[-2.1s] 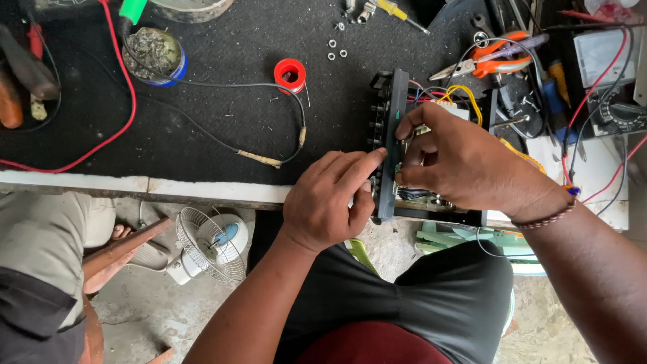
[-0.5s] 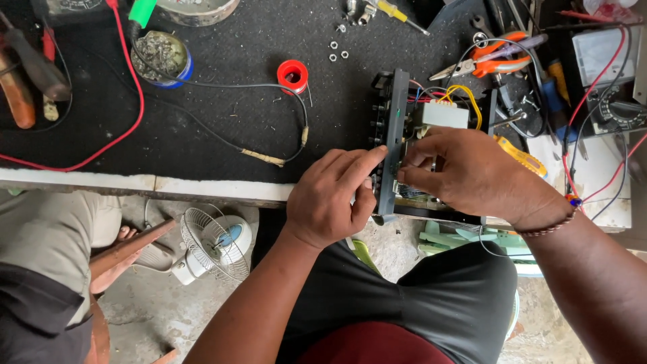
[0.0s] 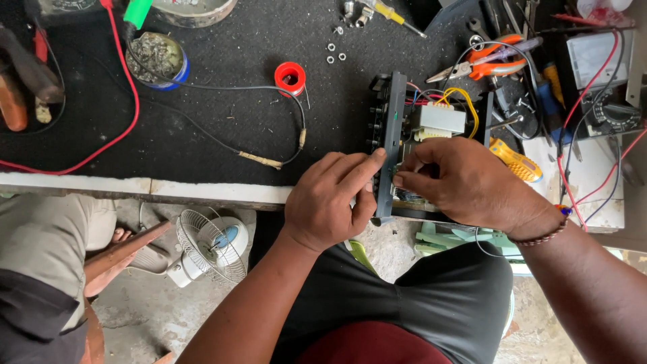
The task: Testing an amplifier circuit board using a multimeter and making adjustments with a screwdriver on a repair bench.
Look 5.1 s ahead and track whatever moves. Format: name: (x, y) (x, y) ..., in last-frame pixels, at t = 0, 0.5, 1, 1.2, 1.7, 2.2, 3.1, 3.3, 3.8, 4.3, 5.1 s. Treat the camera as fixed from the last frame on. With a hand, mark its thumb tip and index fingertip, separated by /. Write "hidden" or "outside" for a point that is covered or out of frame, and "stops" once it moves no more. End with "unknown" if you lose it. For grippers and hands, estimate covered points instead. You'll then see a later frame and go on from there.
right hand: (396, 180)/(410, 187) (411, 204)/(415, 183) (418, 196)/(418, 186) (421, 196)/(418, 187) (421, 198)/(405, 188) (421, 198)/(405, 190) (423, 196)/(405, 190) (424, 196)/(404, 190) (419, 200)/(398, 188) stops

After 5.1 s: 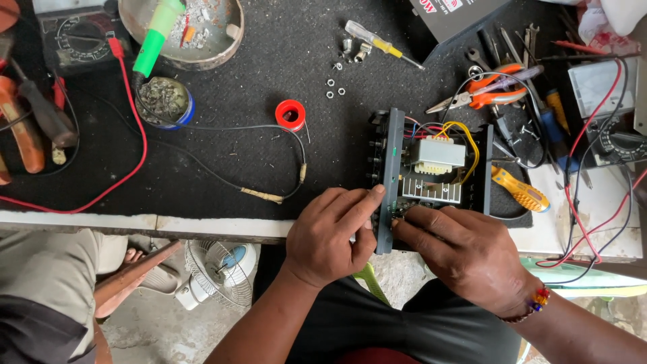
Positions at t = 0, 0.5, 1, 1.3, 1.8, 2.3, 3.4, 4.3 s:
open black amplifier chassis: (435, 182) (437, 187) (434, 190) stops
left hand: (363, 219)/(382, 185) (365, 218)/(382, 188) (364, 211)/(385, 186) (391, 228)/(398, 222) (383, 225)/(389, 224) (388, 228)/(395, 224) (405, 227)/(368, 182) (376, 158)/(366, 123)
right hand: (420, 234)/(396, 224) (433, 250)/(440, 222) (456, 250)/(478, 229) (451, 247)/(475, 229) (448, 251)/(474, 231) (450, 250)/(475, 232) (486, 237)/(483, 223) (452, 271)/(436, 252)

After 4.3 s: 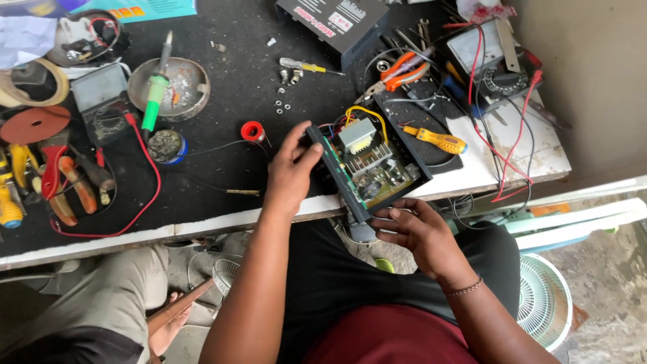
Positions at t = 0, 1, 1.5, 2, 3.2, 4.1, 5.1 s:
open black amplifier chassis: (368, 158) (374, 160) (362, 150) (359, 157) (352, 156) stops
yellow screwdriver with blue end: (435, 139) (435, 139) (435, 139) (435, 139) (435, 139) (483, 123) (459, 213)
left hand: (320, 145)/(309, 123) (315, 157)/(307, 145) (338, 164)/(321, 140) (339, 177)/(317, 142) (335, 175)/(315, 142) stops
right hand: (393, 210)/(390, 205) (421, 205)/(421, 173) (426, 174)/(417, 143) (412, 194)/(407, 147) (428, 178)/(424, 154) (483, 127)/(493, 101) (403, 196)/(412, 194)

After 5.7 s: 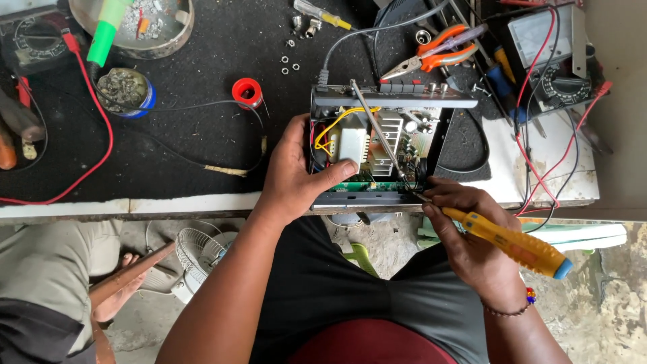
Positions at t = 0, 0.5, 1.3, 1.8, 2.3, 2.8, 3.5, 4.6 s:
yellow screwdriver with blue end: (502, 239) (492, 244) (507, 246) (506, 246) (518, 244) (480, 248) (480, 250) (492, 249)
left hand: (351, 166)/(329, 120) (352, 166)/(330, 122) (353, 165)/(332, 121) (353, 165)/(332, 121) (352, 166)/(331, 121) (353, 171)/(328, 116) (354, 180)/(331, 113) (356, 172)/(329, 105)
right hand: (424, 206)/(437, 201) (423, 208)/(433, 205) (438, 213)/(453, 215) (436, 209)/(447, 210) (445, 207)/(459, 205) (426, 204)/(447, 199) (425, 207)/(447, 203) (442, 198)/(465, 192)

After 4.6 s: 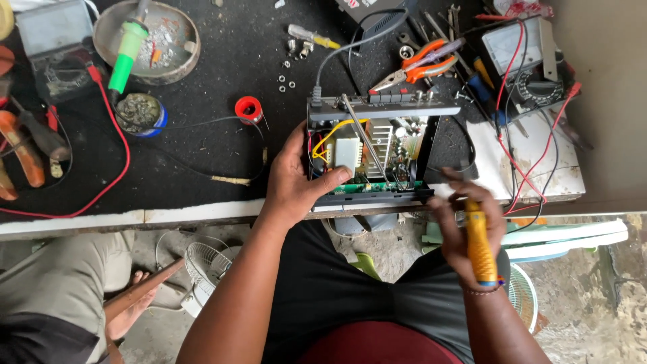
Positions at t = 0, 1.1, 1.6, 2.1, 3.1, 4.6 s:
yellow screwdriver with blue end: (479, 241) (477, 201) (470, 207) (472, 204) (445, 229) (401, 62)
left hand: (349, 174)/(322, 116) (362, 155)/(355, 122) (363, 140)/(353, 100) (345, 127)/(315, 92) (340, 185)/(324, 122) (311, 158)/(315, 140)
right hand: (430, 195)/(451, 189) (433, 168)/(443, 163) (433, 171)/(443, 165) (434, 168)/(446, 163) (406, 202)/(430, 187) (403, 63)/(398, 52)

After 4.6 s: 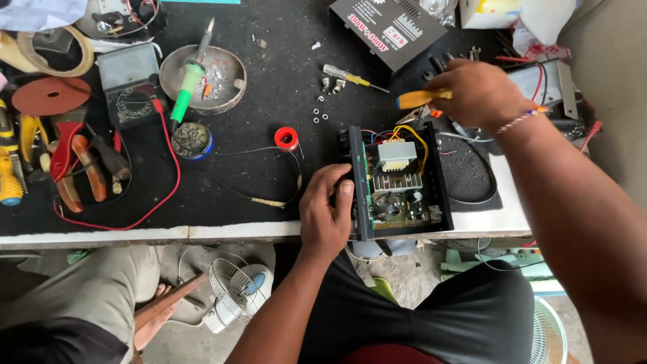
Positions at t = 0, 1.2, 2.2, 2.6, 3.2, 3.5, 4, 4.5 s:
yellow screwdriver with blue end: (427, 97) (407, 109) stops
black analog multimeter: (546, 95) (546, 95) (546, 95) (546, 95) (546, 95) (549, 108) (567, 129) (509, 182)
red and black multimeter probes: (514, 62) (514, 62) (577, 19) (480, 216) (360, 267) (369, 291) (366, 300) (373, 299)
flat metal strip: (567, 90) (567, 90) (567, 90) (567, 90) (567, 90) (567, 90) (595, 121) (531, 170)
left hand: (346, 184)/(349, 167) (342, 182)/(351, 169) (345, 184)/(352, 173) (348, 210)/(350, 198) (380, 281)/(398, 286) (389, 305)/(408, 315) (384, 316)/(402, 321) (383, 318)/(401, 314)

